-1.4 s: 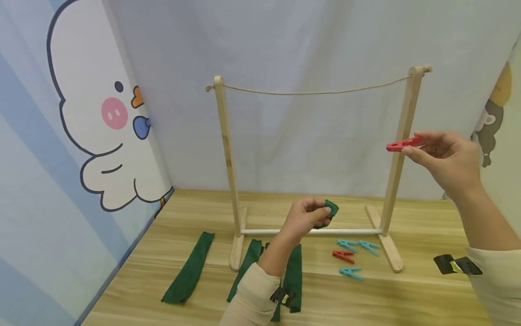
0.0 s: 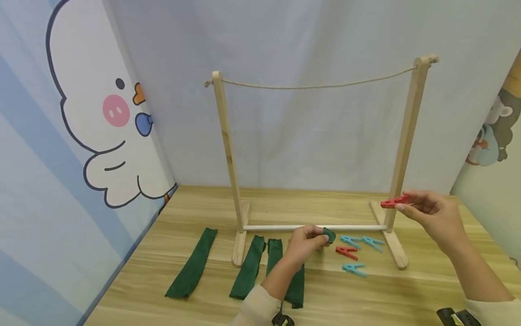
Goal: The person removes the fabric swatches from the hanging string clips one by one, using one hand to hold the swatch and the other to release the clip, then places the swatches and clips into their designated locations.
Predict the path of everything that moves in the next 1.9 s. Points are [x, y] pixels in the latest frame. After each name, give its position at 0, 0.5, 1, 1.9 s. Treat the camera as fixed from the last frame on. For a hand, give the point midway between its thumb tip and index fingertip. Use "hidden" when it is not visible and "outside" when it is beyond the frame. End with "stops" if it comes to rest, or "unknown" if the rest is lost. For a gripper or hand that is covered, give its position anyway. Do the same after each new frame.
green fabric swatch: [327, 237] [324, 250] [320, 257] [321, 269]
red clothespin: [396, 202] [398, 215] [395, 234] [382, 253]
left hand: [321, 231] [319, 247] [316, 260] [313, 282]
right hand: [389, 199] [392, 210] [387, 227] [376, 248]

